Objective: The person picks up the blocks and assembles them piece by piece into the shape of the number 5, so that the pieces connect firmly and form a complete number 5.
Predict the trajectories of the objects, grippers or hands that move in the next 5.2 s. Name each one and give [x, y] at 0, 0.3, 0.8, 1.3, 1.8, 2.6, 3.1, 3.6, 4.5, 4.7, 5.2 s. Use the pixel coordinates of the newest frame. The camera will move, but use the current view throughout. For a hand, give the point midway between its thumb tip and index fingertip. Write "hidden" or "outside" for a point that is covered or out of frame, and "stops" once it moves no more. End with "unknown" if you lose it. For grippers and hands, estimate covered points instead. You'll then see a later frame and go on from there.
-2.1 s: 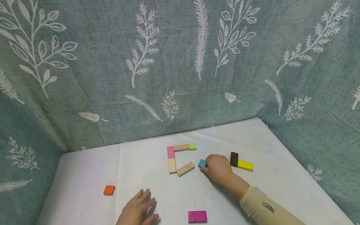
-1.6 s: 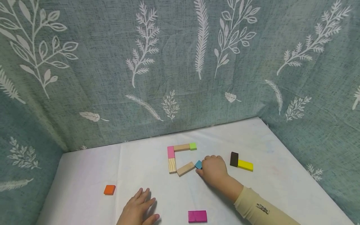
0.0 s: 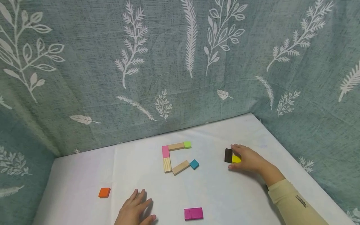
dark brown rectangular block: [228, 156] [228, 155] [228, 155] [220, 160] [206, 174] [201, 175] stops
left hand: [151, 209] [151, 209] [152, 210] [153, 210] [153, 210] [151, 209] [151, 209] [154, 210] [220, 174] [227, 169] [224, 164]
right hand: [224, 156] [224, 156] [224, 156] [216, 160] [202, 174] [197, 174] [214, 163] [238, 167] stops

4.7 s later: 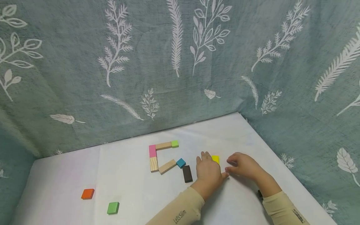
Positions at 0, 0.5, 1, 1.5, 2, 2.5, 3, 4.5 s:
yellow rectangular block: [216, 161] [217, 158] [216, 156] [187, 191] [190, 198] [191, 191] stops
left hand: [213, 167] [210, 162] [205, 163] [179, 196] [180, 203] [181, 197] [182, 198] [172, 211]

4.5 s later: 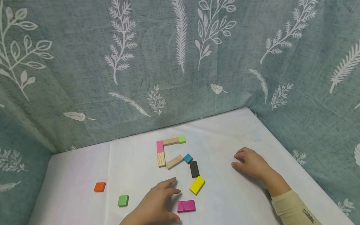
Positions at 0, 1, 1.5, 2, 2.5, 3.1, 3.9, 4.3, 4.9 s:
magenta rectangular block: [186, 206] [184, 205] [181, 202] [185, 199] stops
left hand: [179, 206] [176, 207] [174, 204] [177, 199] [178, 197] [179, 196] [124, 201] [117, 200] [124, 198]

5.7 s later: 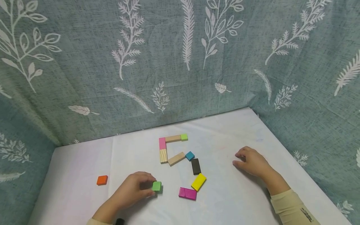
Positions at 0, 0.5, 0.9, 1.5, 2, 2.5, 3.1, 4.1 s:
small green square block: [157, 186] [172, 189] [173, 190] stops
small orange square block: [102, 180] [102, 180] [102, 180] [102, 180] [102, 180] [102, 178] [103, 178] [154, 184]
left hand: [152, 188] [166, 189] [168, 192] [169, 193] [107, 174] [102, 178] [100, 179] [148, 184]

